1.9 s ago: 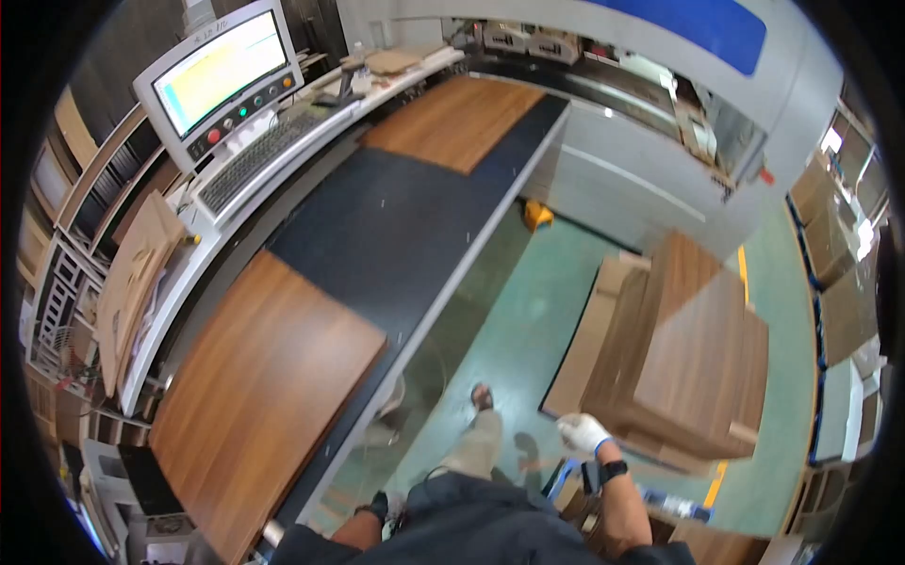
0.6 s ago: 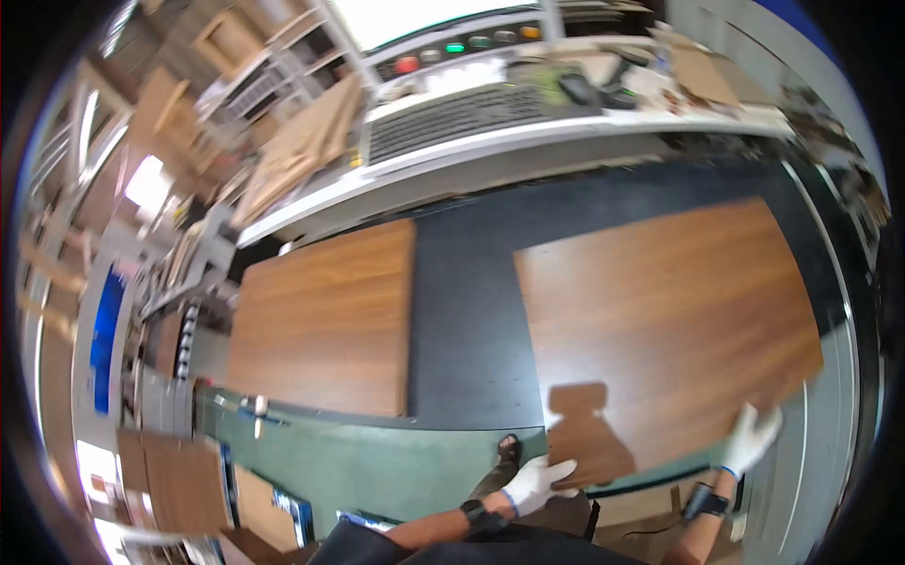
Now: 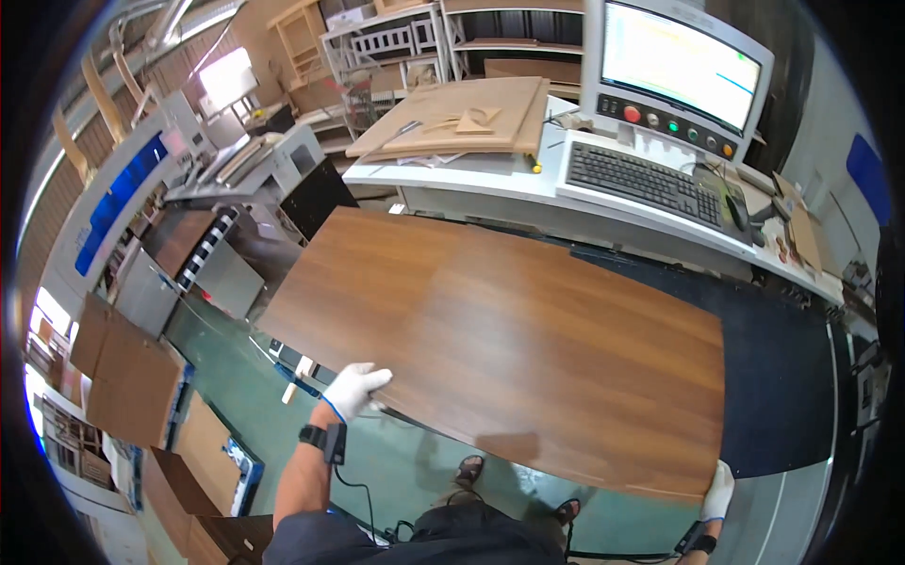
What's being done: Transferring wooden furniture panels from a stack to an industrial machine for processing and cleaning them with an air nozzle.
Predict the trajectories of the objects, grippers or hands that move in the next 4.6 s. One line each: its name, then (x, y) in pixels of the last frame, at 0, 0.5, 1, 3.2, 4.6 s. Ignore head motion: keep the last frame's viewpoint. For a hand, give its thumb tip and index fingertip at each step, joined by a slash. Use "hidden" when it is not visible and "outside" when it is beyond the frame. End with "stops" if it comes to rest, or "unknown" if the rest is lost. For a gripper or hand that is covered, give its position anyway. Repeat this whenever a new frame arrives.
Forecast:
brown wood-grain panel: (552, 360) (425, 301) (519, 320) stops
brown wood-grain panel: outside outside outside outside (824, 392)
left hand: (388, 376)/(388, 382) (351, 341)/(322, 308) (399, 321)/(394, 308) (769, 484)/(771, 475) (736, 475)/(743, 426)
right hand: (721, 464)/(712, 462) (561, 404)/(575, 398) (578, 474)/(584, 463) outside (791, 468)/(801, 440)

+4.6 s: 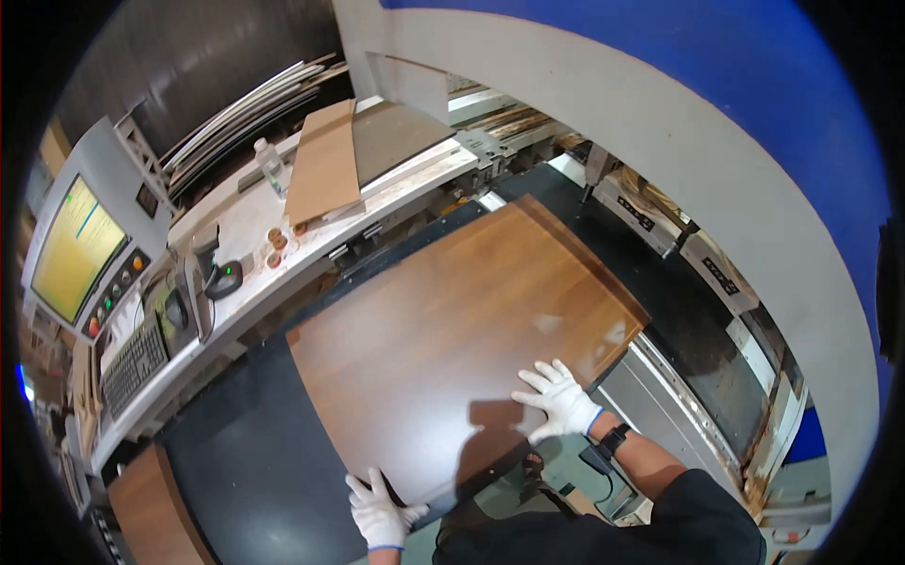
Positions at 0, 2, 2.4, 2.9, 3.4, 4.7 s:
brown wood-grain panel: (150, 516) (150, 516) (150, 516) (150, 516) (165, 544) (155, 541)
brown wood-grain panel: (467, 346) (438, 322) (355, 393) stops
left hand: (420, 514)/(370, 474) (453, 430)/(417, 413) outside outside outside unknown
right hand: (531, 433)/(516, 393) (570, 333)/(554, 301) (410, 501)/(396, 493) (202, 517)/(195, 500) (155, 443)/(163, 431) unknown

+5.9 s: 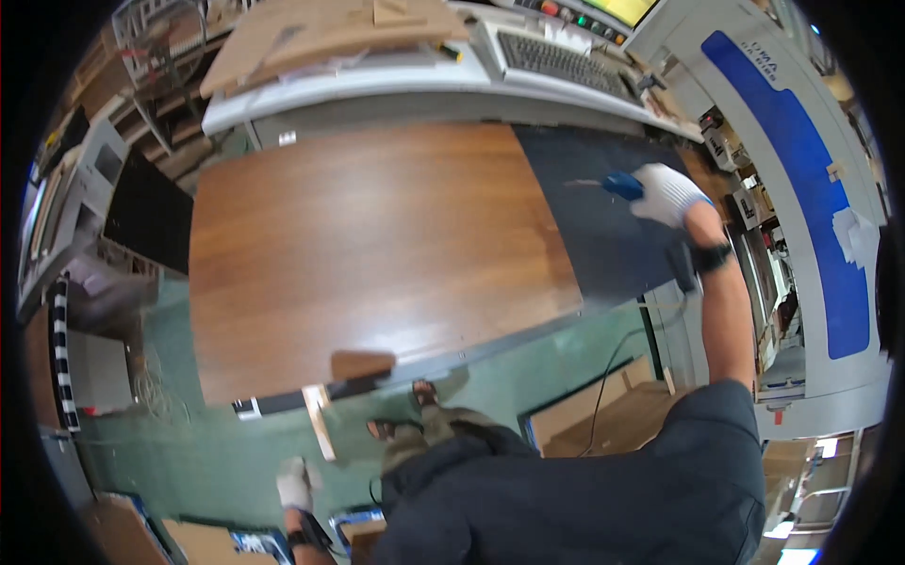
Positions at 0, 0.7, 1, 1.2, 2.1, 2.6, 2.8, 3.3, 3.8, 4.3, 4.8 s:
blue air nozzle gun: (622, 185) (350, 407) (280, 419) (288, 424) (301, 436) stops
left hand: (300, 467)/(303, 471) (313, 470)/(318, 467) (277, 503)/(282, 500) (247, 499)/(252, 494) unknown
right hand: (636, 206)/(634, 192) (365, 428)/(372, 395) (287, 442)/(283, 421) (294, 437)/(281, 420) (429, 446)/(427, 434) (406, 459)/(407, 446) (372, 455)/(374, 443) (229, 458)/(241, 456) (84, 455)/(83, 448) (69, 433)/(69, 422) (76, 440)/(75, 435)

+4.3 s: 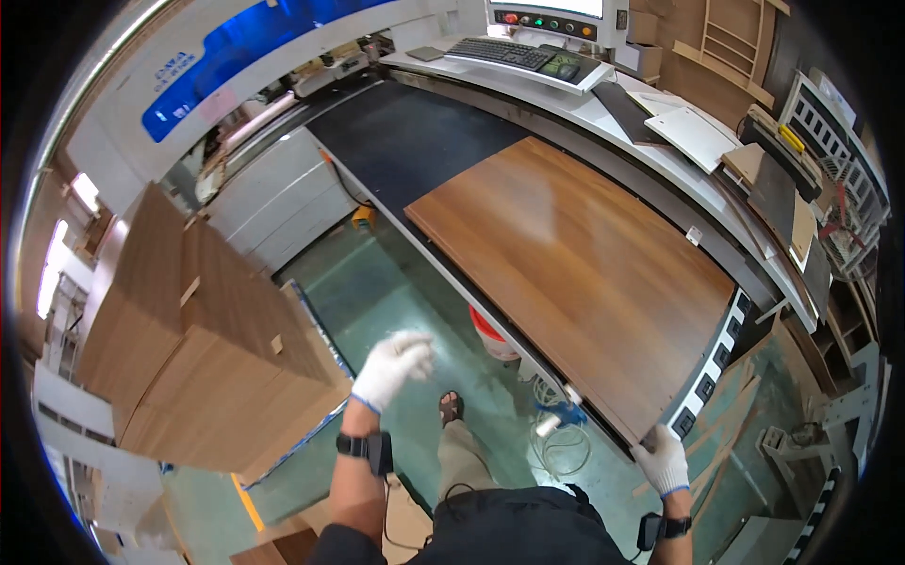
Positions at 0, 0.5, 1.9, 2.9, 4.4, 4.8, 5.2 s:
brown wood-grain panel: (573, 275) (543, 242) (586, 266) (676, 329) stops
left hand: (426, 349)/(430, 340) (421, 221)/(413, 217) (447, 202)/(436, 201) (534, 506)/(540, 500) outside unknown
right hand: (635, 449)/(649, 440) (627, 463)/(644, 467) (634, 441)/(636, 451) outside outside outside outside

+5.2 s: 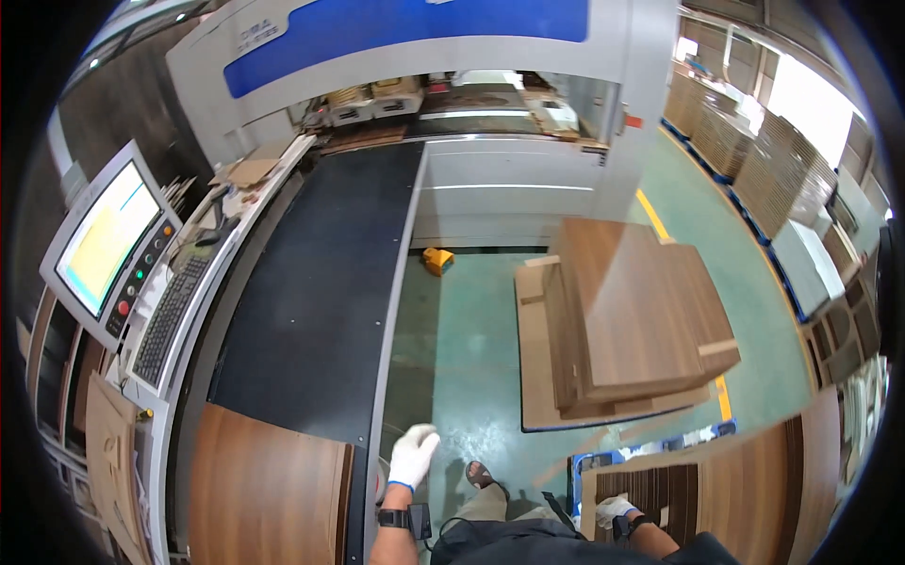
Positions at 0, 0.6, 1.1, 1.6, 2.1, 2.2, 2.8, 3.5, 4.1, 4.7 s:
brown wood-grain panel: (365, 137) (365, 137) (313, 192) (338, 246) (287, 403) (268, 439) (237, 535) (236, 379) stops
left hand: (432, 438)/(429, 433) (431, 408)/(433, 406) (426, 382)/(437, 383) (416, 353)/(416, 353) (317, 543)/(331, 552) outside outside (245, 521)/(248, 524) (553, 383)/(550, 393) (526, 364)/(524, 375)
right hand: (591, 512)/(593, 515) (433, 319)/(432, 310) (345, 274)/(337, 253) (425, 243)/(416, 230) (399, 252)/(412, 259) (370, 276)/(385, 283) (287, 415)/(304, 402) (366, 373)/(368, 375) (671, 373)/(682, 380) (652, 388)/(654, 404)

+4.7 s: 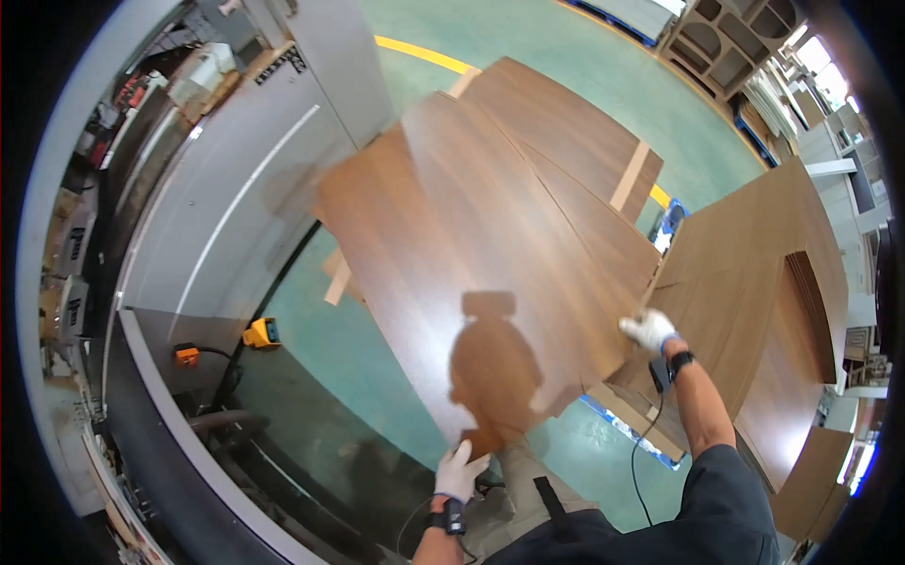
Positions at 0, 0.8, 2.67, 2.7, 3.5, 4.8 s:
brown wood-grain panel: (474, 268) (263, 441) (104, 438) (105, 437) (102, 429) (134, 517)
left hand: (465, 445)/(472, 442) (268, 550)/(263, 525) (205, 473)/(209, 513) (204, 473)/(208, 512) (184, 454)/(186, 490) (311, 524)/(328, 531)
right hand: (617, 323)/(628, 330) (420, 350)/(401, 349) (137, 380)/(129, 397) (137, 380)/(130, 397) (132, 362)/(122, 367) (254, 536)/(262, 542)

